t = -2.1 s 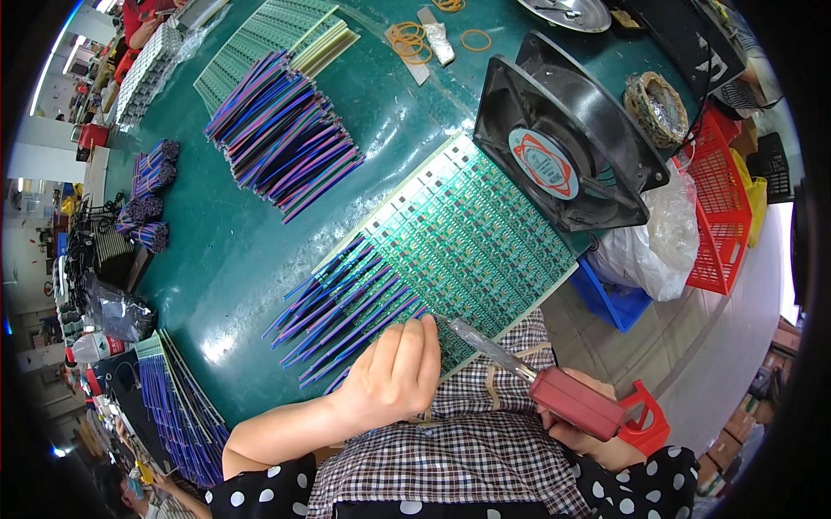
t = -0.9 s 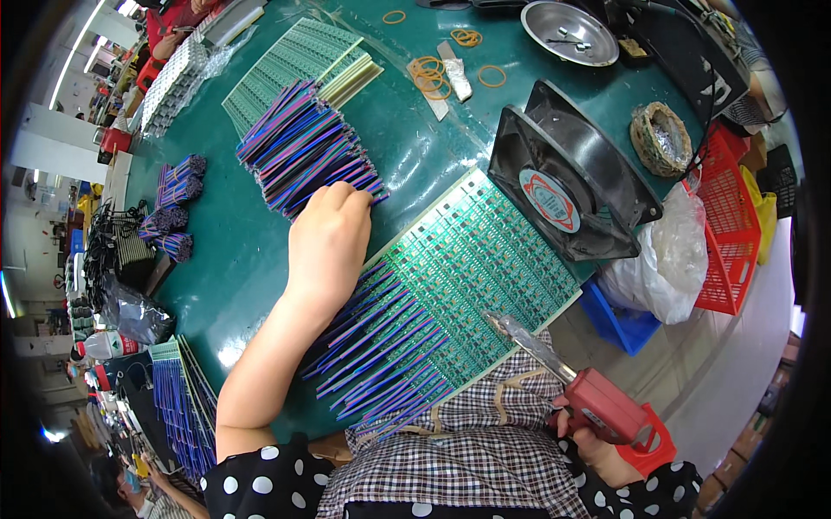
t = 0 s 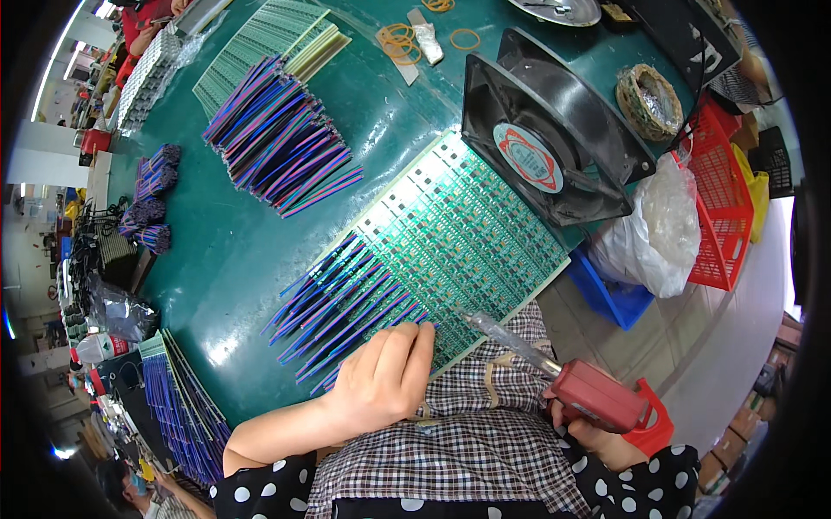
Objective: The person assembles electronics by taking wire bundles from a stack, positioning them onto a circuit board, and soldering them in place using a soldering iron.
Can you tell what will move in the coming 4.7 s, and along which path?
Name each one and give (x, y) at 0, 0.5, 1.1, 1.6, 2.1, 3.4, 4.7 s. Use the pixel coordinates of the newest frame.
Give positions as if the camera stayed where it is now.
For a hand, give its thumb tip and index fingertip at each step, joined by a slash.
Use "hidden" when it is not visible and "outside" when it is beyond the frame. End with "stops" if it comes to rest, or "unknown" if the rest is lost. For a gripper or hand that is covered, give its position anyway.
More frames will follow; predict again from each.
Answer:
red soldering gun: (584, 389) (566, 394) (562, 397) (566, 398) (560, 399) (594, 382) (567, 400)
multicolored ribbon wire: hidden hidden hidden hidden hidden (348, 174) (354, 378)
left hand: (415, 351)/(424, 327) (413, 347)/(422, 322) (414, 346)/(425, 321) (412, 349)/(425, 321) (418, 342)/(419, 325) (338, 182)/(338, 170) (419, 353)/(430, 328)
right hand: (541, 429)/(561, 371) (537, 431)/(547, 372) (526, 437)/(545, 379) (536, 435)/(547, 379) (526, 436)/(546, 382) (564, 424)/(564, 366) (531, 441)/(550, 379)

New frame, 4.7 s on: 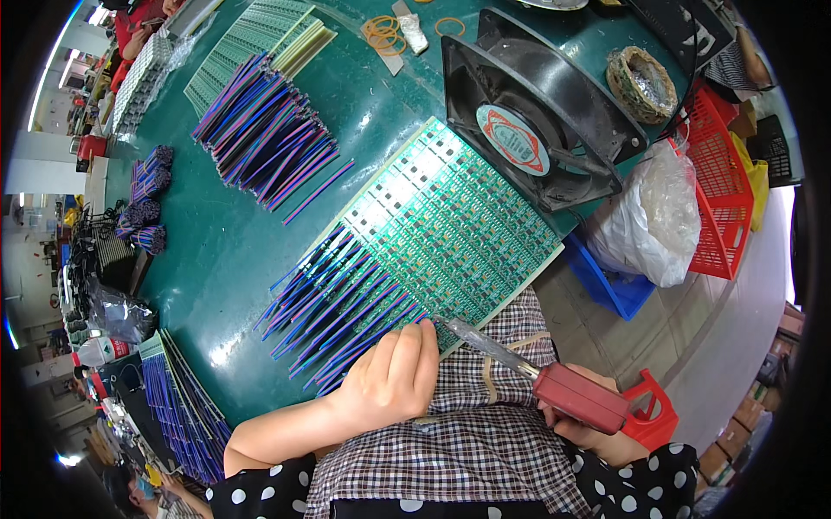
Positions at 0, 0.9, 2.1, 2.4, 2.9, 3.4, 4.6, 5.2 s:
red soldering gun: (566, 392) (571, 393) (574, 395) (565, 397) (589, 383) (596, 375) (574, 397) (565, 402)
multicolored ribbon wire: (318, 193) (318, 193) (318, 193) (318, 193) (318, 193) hidden (348, 390) (350, 388)
left hand: (411, 345)/(422, 319) (412, 350)/(423, 319) (414, 347)/(425, 322) (415, 349)/(428, 324) (419, 344)/(424, 325) (340, 184)/(339, 168) (418, 353)/(430, 329) (420, 352)/(431, 331)
right hand: (531, 435)/(548, 371) (537, 432)/(551, 373) (544, 438)/(555, 378) (539, 438)/(554, 373) (548, 423)/(555, 387) (559, 413)/(568, 361) (536, 436)/(554, 377) (535, 443)/(552, 384)

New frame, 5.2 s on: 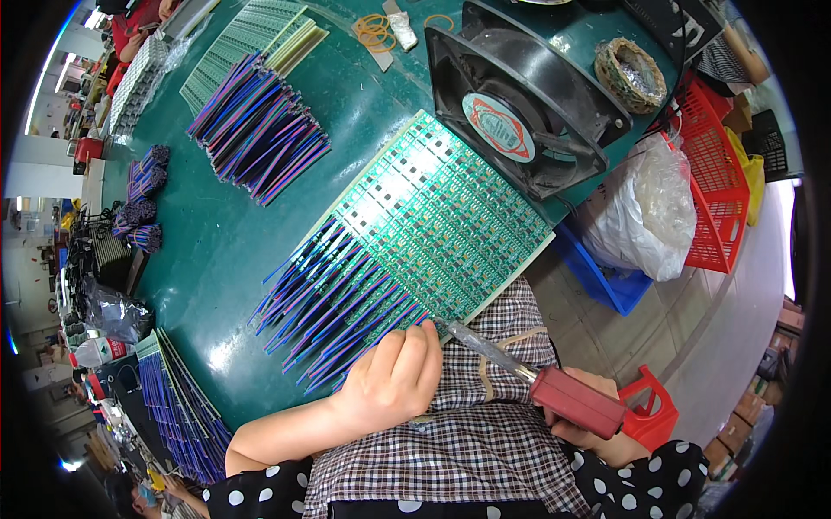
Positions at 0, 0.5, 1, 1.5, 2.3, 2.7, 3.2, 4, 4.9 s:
red soldering gun: (562, 396) (565, 398) (565, 399) (569, 396) (577, 390) (584, 379) (592, 370) (571, 342) (551, 344)
multicolored ribbon wire: (343, 381) (343, 382) (345, 382) (343, 387) (345, 386) (328, 393) hidden hidden hidden
multicolored ribbon wire: hidden hidden hidden hidden hidden hidden (326, 148) hidden (467, 382)
left hand: (414, 345)/(424, 323) (416, 343)/(425, 323) (415, 342)/(424, 323) (418, 346)/(423, 324) (420, 347)/(425, 327) (413, 360)/(424, 333) (314, 171)/(312, 172) (457, 386)/(458, 377) (457, 395)/(462, 376)
right hand: (533, 438)/(548, 377) (534, 439)/(551, 380) (538, 438)/(550, 380) (541, 440)/(553, 375) (546, 429)/(558, 371) (544, 415)/(559, 370) (565, 414)/(566, 353) (525, 393)/(525, 346) (513, 397)/(513, 351)

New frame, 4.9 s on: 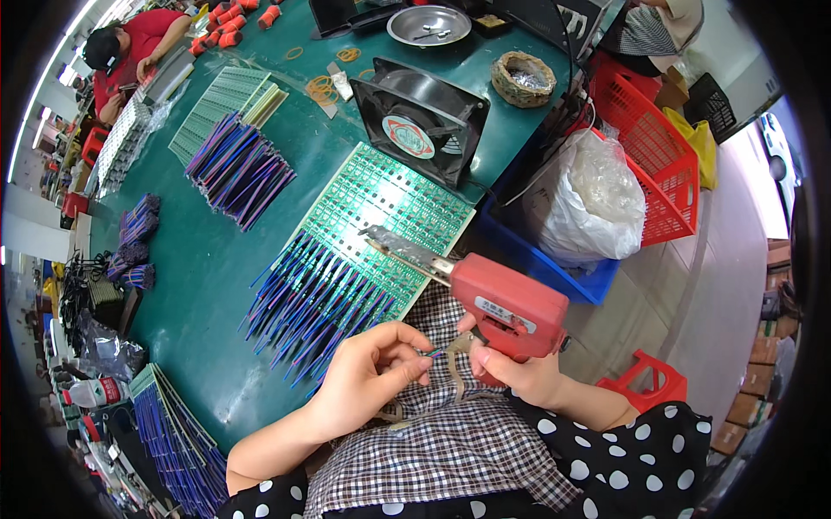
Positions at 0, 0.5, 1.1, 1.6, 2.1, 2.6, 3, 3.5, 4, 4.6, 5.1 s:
red soldering gun: (496, 300) (474, 307) (530, 320) (575, 340) (555, 357) (542, 358) (550, 364) (549, 365) (556, 363) (566, 313) (538, 293)
multicolored ribbon wire: (432, 353) (419, 344) (403, 332) (398, 325) (319, 380) (322, 379) (322, 378) (322, 380) (324, 378) hidden hidden
left hand: (426, 366)/(428, 350) (431, 378)/(438, 364) (388, 349)/(393, 329) (378, 346)/(387, 319) (386, 333)/(392, 311) (388, 331)/(394, 311) (389, 330)/(394, 311) (391, 335)/(396, 314) (392, 331)/(396, 315) (290, 227)/(288, 206) (282, 216)/(281, 201)
right hand: (477, 356)/(465, 313) (454, 361)/(460, 282) (501, 369)/(505, 303) (538, 388)/(535, 339) (528, 399)/(528, 355) (518, 401)/(521, 341) (525, 408)/(526, 349) (525, 410)/(526, 353) (532, 403)/(529, 361) (549, 354)/(545, 305) (521, 335)/(514, 289)

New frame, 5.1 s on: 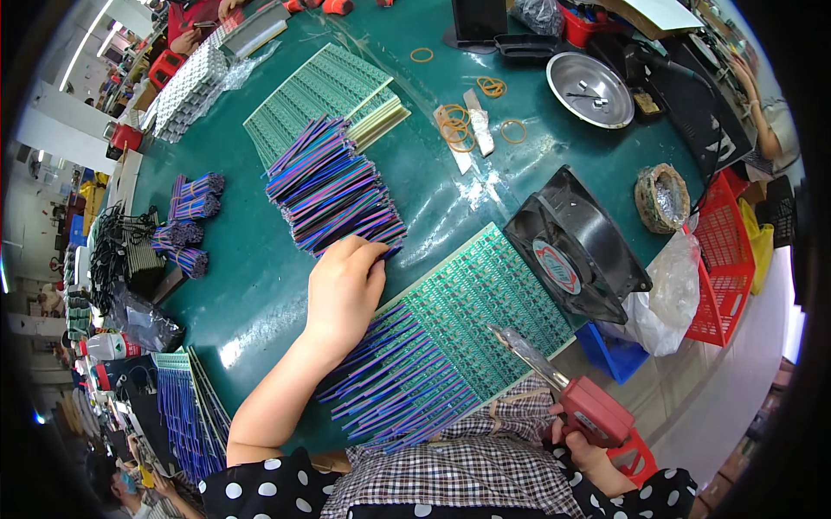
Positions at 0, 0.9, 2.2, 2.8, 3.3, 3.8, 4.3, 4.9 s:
red soldering gun: (587, 405) (586, 404) (559, 381) (555, 384) (548, 386) (548, 386) (573, 386) (572, 389)
multicolored ribbon wire: (390, 253) (356, 281) (333, 352) (332, 353) (330, 354) (329, 355) (328, 357) hidden
left hand: (375, 262)/(379, 246) (356, 246)/(359, 239) (410, 314)/(419, 287) (411, 312)/(417, 293) (410, 317)/(420, 291) (409, 314)/(421, 292) (412, 315)/(416, 296) (378, 252)/(378, 242)
right hand: (560, 439)/(568, 388) (567, 438)/(568, 393) (520, 420)/(516, 395) (513, 419)/(536, 366) (512, 423)/(536, 364) (511, 425)/(534, 365) (532, 415)/(543, 381) (533, 419)/(542, 388)

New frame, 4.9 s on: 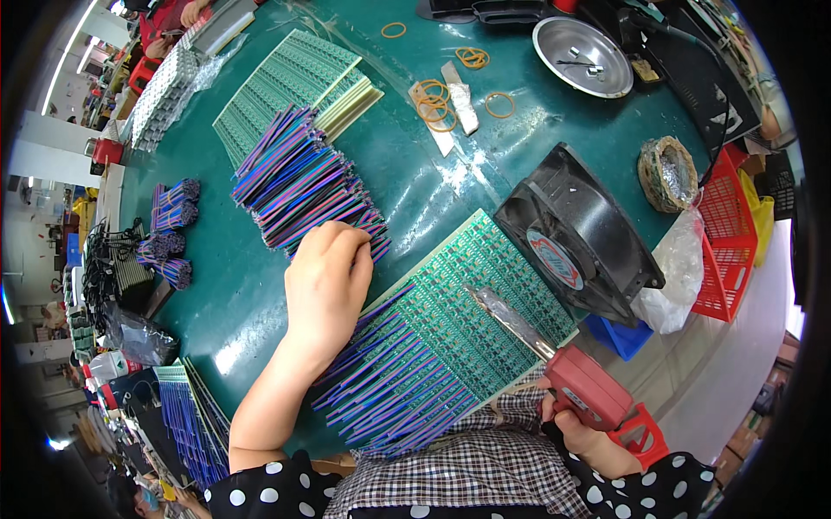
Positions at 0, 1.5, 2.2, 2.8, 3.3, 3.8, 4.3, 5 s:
red soldering gun: (576, 379) (548, 380) (552, 383) (555, 381) (546, 376) (566, 375) (568, 379) (562, 386)
multicolored ribbon wire: (375, 239) hidden (327, 360) (327, 360) (327, 361) hidden hidden hidden
multicolored ribbon wire: hidden hidden hidden hidden hidden hidden (379, 250) (332, 365)
right hand: (537, 411)/(546, 379) (505, 419)/(533, 359) (511, 424)/(539, 360) (517, 423)/(539, 360) (510, 417)/(535, 351) (530, 406)/(536, 378) (530, 408)/(544, 369) (524, 421)/(536, 381)

